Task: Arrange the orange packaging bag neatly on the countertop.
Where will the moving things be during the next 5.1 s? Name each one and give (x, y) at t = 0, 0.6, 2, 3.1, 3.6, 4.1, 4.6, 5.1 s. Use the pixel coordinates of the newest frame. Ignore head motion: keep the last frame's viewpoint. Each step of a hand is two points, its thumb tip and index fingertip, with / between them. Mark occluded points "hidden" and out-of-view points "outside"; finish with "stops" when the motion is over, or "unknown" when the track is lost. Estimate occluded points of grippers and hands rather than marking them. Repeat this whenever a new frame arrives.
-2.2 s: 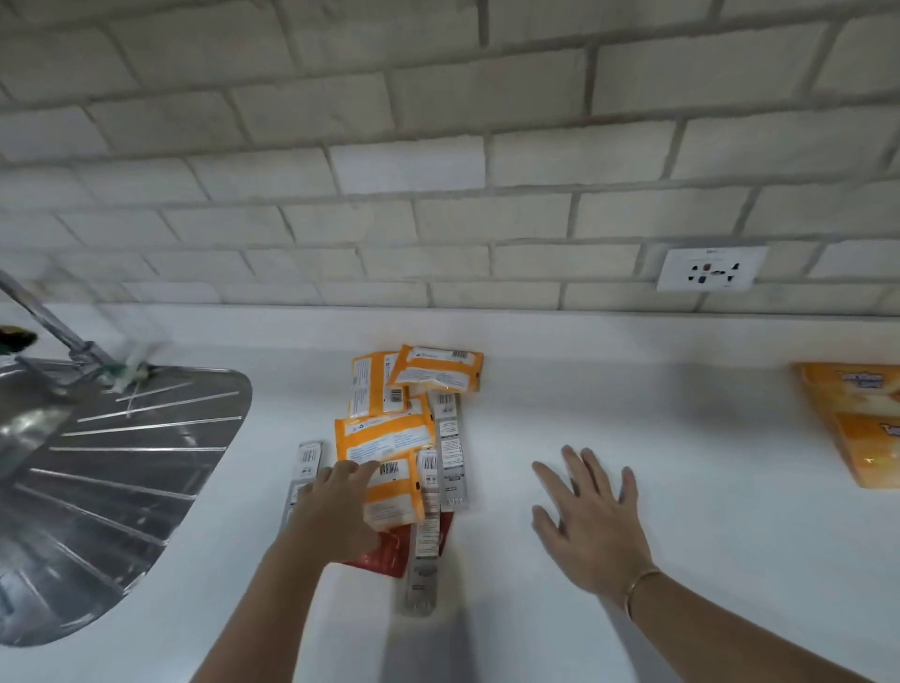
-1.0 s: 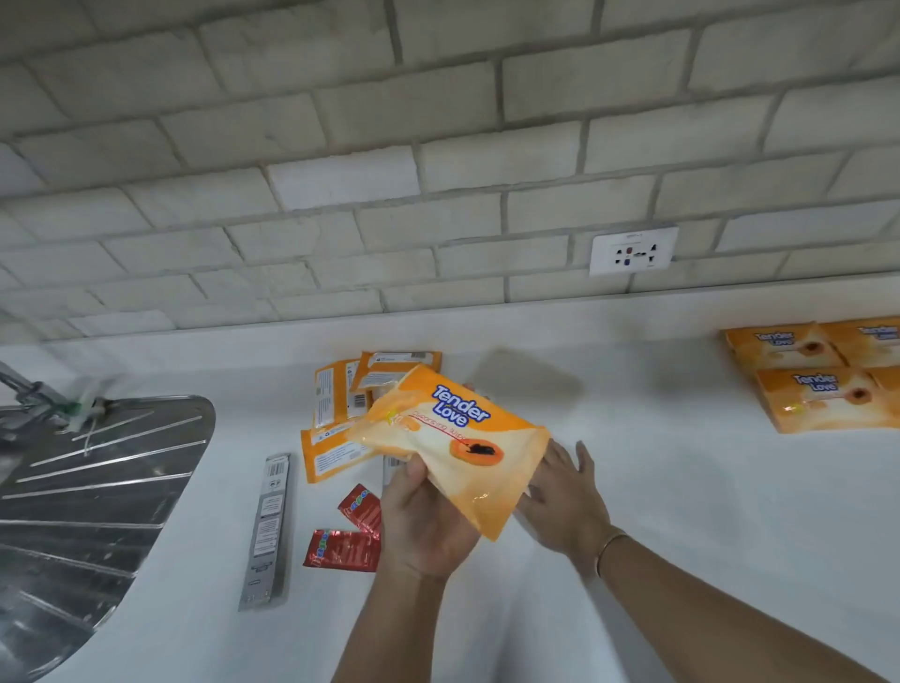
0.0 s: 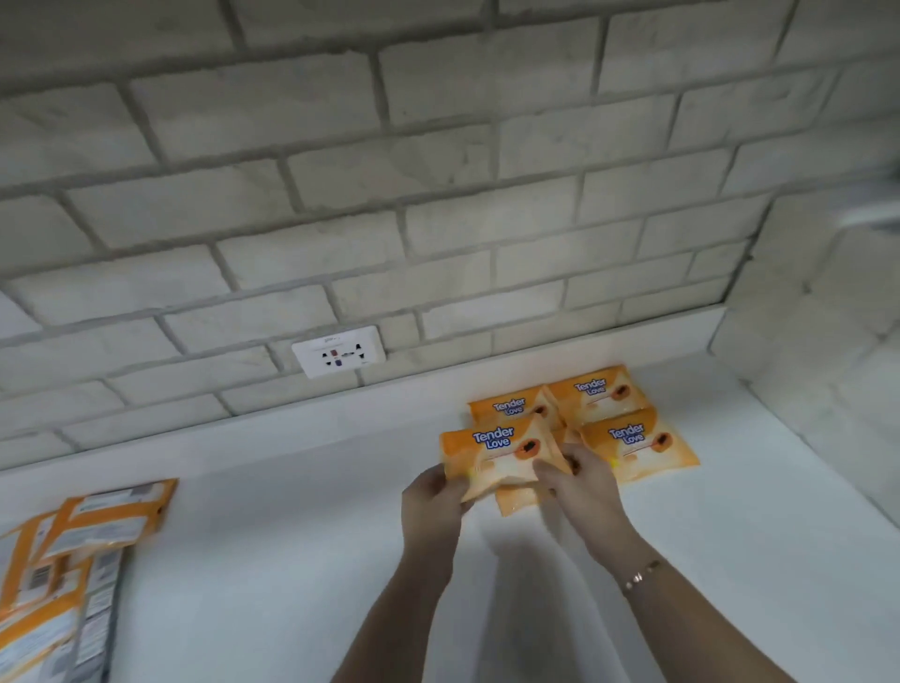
orange Tender Love packet: (502, 453) (522, 406) stops
orange Tender Love packet: (35, 634) (35, 634) (35, 634) (51, 632) outside (127, 604) (377, 553) (539, 511)
left hand: (469, 485)/(480, 475) (496, 416)/(495, 423) (177, 612)/(185, 593) (29, 663)/(15, 667) outside outside/(52, 601) (343, 602)/(354, 565) (496, 549)/(500, 543)
right hand: (539, 467)/(537, 463) (569, 408)/(562, 411) (290, 596)/(308, 552) (249, 603)/(273, 546) (269, 634)/(283, 572) (252, 639)/(256, 643) (411, 625)/(415, 588) (602, 533)/(594, 499)

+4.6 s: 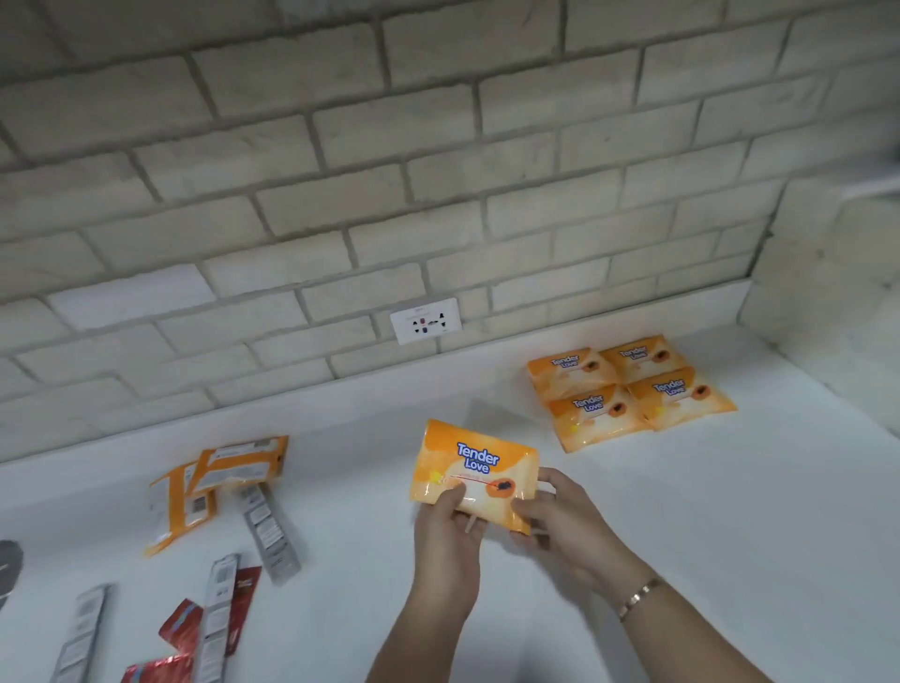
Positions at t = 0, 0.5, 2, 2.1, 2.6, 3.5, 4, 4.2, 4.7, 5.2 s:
orange Tender Love packet: (475, 475) (605, 449) (655, 354) stops
orange Tender Love packet: (239, 463) (239, 463) (239, 463) (239, 463) (239, 463) (239, 463) (251, 458) (253, 456) (261, 437) (203, 435)
left hand: (464, 491)/(466, 470) (576, 466)/(578, 463) (598, 390)/(596, 394) (591, 396)/(594, 402) (487, 445)/(500, 451) (270, 510)/(279, 514) (237, 485)/(236, 455) (240, 503)/(236, 470) (220, 469)/(234, 451) (196, 464)/(192, 432)
right hand: (516, 512)/(515, 490) (664, 455)/(656, 429) (664, 389)/(657, 378) (655, 400)/(648, 388) (562, 427)/(552, 420) (351, 466)/(347, 462) (342, 520)/(350, 477) (341, 520)/(348, 476) (345, 516)/(353, 474) (337, 514)/(348, 490)

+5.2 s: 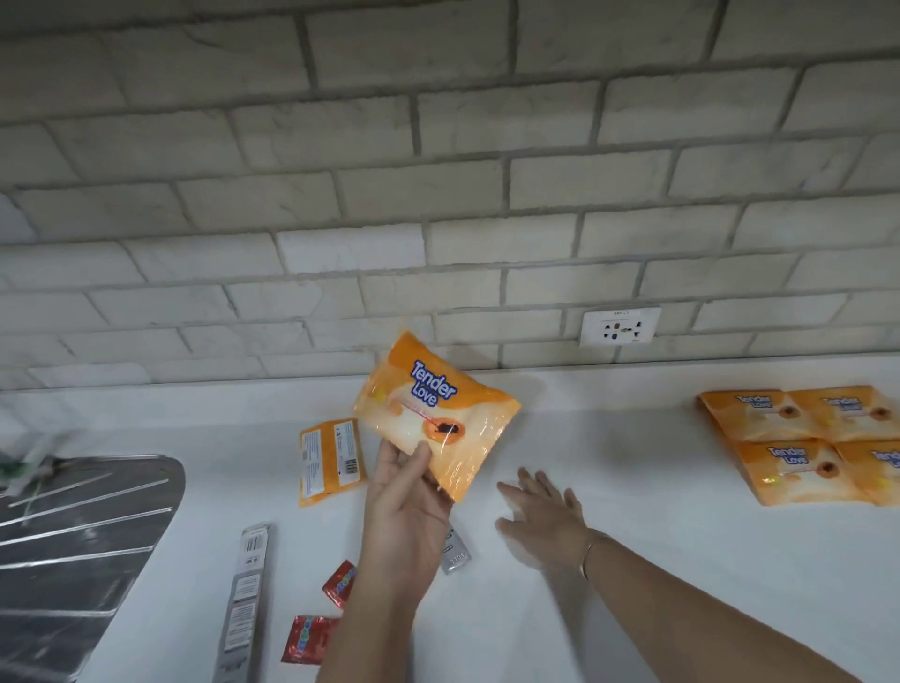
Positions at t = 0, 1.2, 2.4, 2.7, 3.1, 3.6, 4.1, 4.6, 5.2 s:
orange Tender Love packet: (436, 413) (854, 511) outside outside outside outside outside stops
left hand: (435, 444)/(424, 407) (804, 529)/(804, 517) (856, 516)/(830, 482) (856, 511)/(827, 477) (837, 525)/(803, 480) (834, 523)/(798, 478) (756, 517)/(738, 477) (524, 508)/(535, 490) (335, 492)/(312, 469)
right hand: (495, 517)/(496, 491) outside outside outside outside outside (882, 503)/outside (589, 499)/(591, 460) (458, 487)/(448, 463)

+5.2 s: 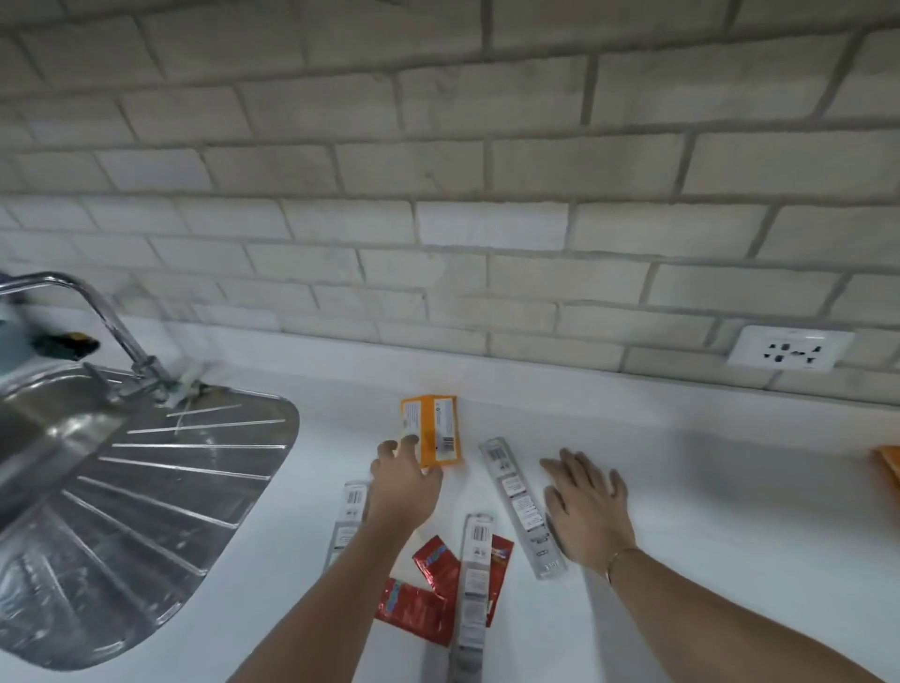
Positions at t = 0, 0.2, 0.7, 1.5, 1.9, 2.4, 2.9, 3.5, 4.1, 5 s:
orange Tender Love packet: (430, 430) (428, 426) (437, 459) (736, 515) outside outside outside outside outside outside
left hand: (435, 468)/(414, 442) (468, 451)/(425, 432) (439, 457)/(435, 460) (722, 492)/(752, 519) outside outside outside outside outside outside
right hand: (557, 490)/(548, 463) (552, 487)/(543, 463) (554, 485)/(551, 467) (824, 557)/(823, 535) outside outside outside outside outside outside

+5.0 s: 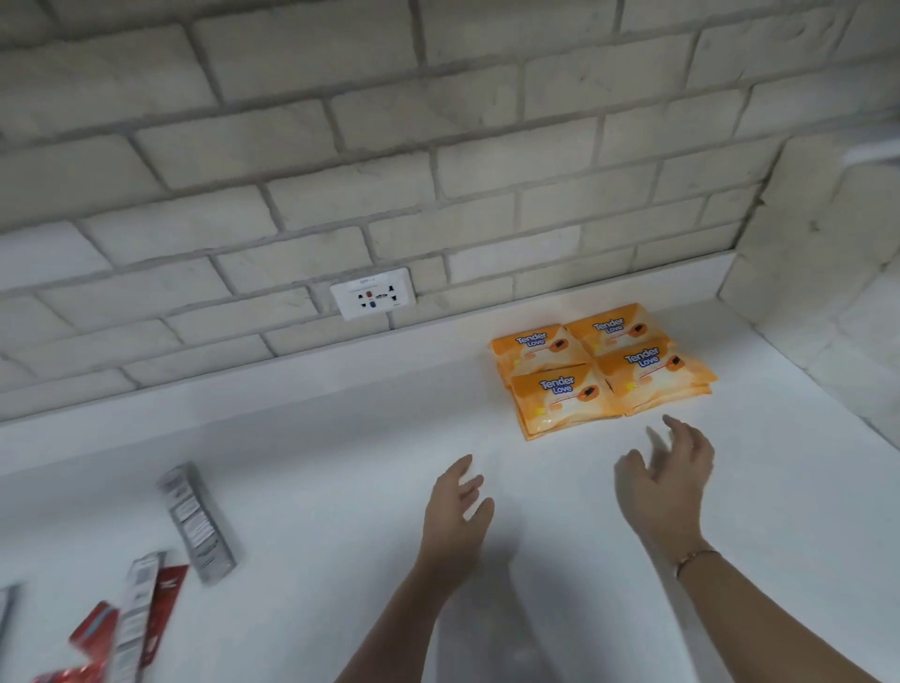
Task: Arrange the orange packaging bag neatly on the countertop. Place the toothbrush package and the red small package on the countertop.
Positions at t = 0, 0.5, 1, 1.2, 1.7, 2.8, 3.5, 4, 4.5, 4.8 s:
green toothbrush package: (197, 524) (197, 524) (192, 517) (236, 506) (282, 536) (357, 476) (370, 404) (367, 388) stops
left hand: (487, 504)/(473, 463) (284, 572)/(286, 561) (200, 558)/(184, 545) (208, 551)/(219, 541) (247, 549)/(267, 547) (339, 538)/(340, 507) (346, 450)/(356, 421) (363, 425)/(355, 401) (356, 440)/(354, 423) (351, 478)/(355, 457)
right hand: (636, 459)/(660, 426) (389, 557)/(387, 539) (353, 547)/(364, 509) (351, 549)/(364, 511) (357, 540)/(370, 490) (372, 537)/(371, 518) (421, 492)/(429, 476) (425, 487)/(433, 472) stops

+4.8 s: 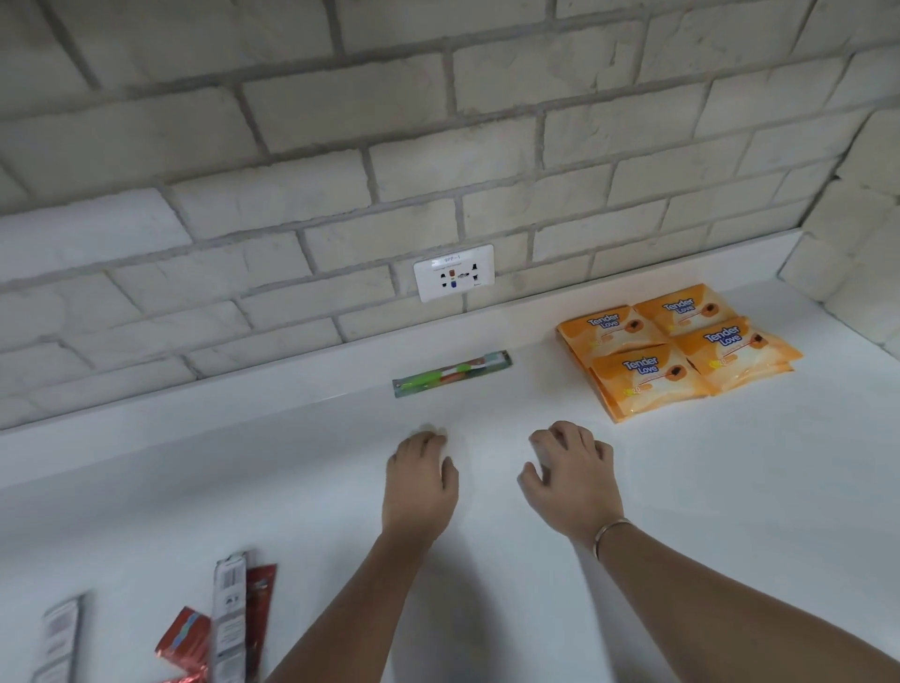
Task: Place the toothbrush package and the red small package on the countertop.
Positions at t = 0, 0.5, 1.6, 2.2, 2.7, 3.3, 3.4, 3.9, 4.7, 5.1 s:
yellow toothbrush package: (229, 624) (229, 624) (365, 574) (383, 526) (426, 496) (449, 417) (450, 404) (460, 389) stops
left hand: (445, 465)/(443, 443) (381, 537)/(377, 516) (375, 559)/(388, 523) (429, 560)/(414, 558) (387, 565)/(407, 513) (425, 455)/(443, 432) (428, 443)/(443, 421) (439, 423)/(452, 404) (427, 437)/(415, 413) (428, 438)/(416, 411)

